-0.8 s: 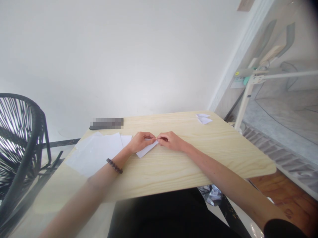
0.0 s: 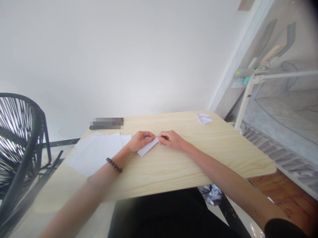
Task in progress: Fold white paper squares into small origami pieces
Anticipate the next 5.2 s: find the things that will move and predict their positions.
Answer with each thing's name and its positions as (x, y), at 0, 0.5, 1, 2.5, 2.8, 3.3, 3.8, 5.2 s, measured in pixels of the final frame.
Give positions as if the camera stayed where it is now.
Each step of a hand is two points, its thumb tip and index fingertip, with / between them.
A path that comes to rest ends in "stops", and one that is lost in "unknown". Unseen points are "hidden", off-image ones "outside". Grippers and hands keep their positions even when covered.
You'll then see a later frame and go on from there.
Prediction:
white origami paper: (148, 147) (149, 144) (149, 147) (159, 131) stops
left hand: (155, 138)/(156, 140) (155, 136)/(155, 138) (156, 137)/(156, 140) (153, 133)/(152, 131) (153, 133)/(152, 130) (153, 134)/(155, 133) stops
right hand: (160, 139)/(159, 143) (160, 137)/(160, 140) (159, 139)/(158, 142) (164, 130)/(161, 131) (164, 129)/(163, 129) (161, 137)/(159, 134) (161, 137)/(157, 136) (161, 134)/(158, 134)

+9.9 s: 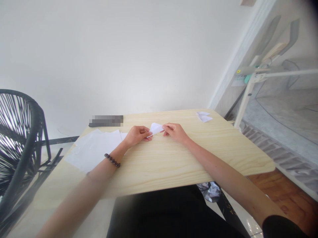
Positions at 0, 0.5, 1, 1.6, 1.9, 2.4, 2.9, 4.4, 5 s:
left hand: (152, 134)/(151, 133) (153, 135)/(152, 136) (153, 134)/(153, 136) (154, 134)/(154, 138) (154, 135)/(154, 138) (154, 135)/(154, 140) (155, 136)/(155, 142) (152, 130)/(151, 126) (152, 129)/(150, 130)
right hand: (164, 127)/(162, 130) (164, 127)/(161, 131) (165, 125)/(163, 131) (166, 125)/(163, 128) (165, 126)/(163, 130) (163, 127)/(162, 133) (162, 130)/(162, 137) (160, 134)/(160, 136) (161, 135)/(158, 135)

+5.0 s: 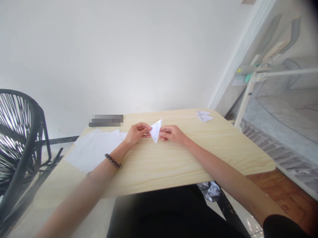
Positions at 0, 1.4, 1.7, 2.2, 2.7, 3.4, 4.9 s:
white origami paper: (156, 131) (161, 134) (159, 137) (161, 133) (160, 133) (156, 137) (154, 136)
left hand: (152, 129)/(150, 129) (155, 130)/(157, 133) (156, 129)/(160, 137) (156, 129)/(158, 135) (155, 130)/(155, 135) (155, 128)/(158, 136) (154, 129)/(156, 135)
right hand: (161, 134)/(158, 134) (161, 134)/(165, 137) stops

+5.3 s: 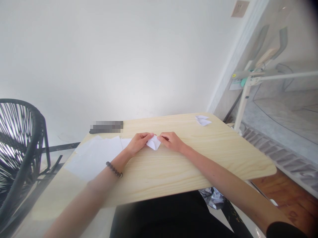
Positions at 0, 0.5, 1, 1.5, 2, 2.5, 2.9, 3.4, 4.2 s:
left hand: (153, 135)/(157, 138) (153, 135)/(156, 139) (153, 135)/(156, 138) (155, 138)/(156, 140) (154, 136)/(159, 137) (155, 139)/(157, 140) (158, 145)/(159, 145) stops

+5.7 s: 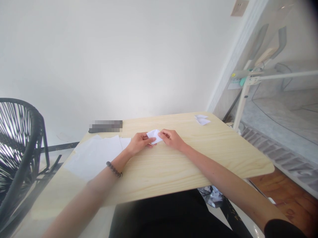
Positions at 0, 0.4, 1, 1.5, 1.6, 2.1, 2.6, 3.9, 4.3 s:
white origami paper: (154, 136) (153, 134) (154, 133) (155, 133) (155, 133) (154, 135) (155, 138) (158, 141) (158, 142)
left hand: (156, 139)/(157, 138) (154, 138)/(155, 138) (156, 141)/(155, 137) (154, 139)/(152, 137) (154, 140)/(152, 137) (155, 142)/(155, 138) (157, 144)/(157, 142) (158, 147)/(159, 145) (156, 144)/(158, 143)

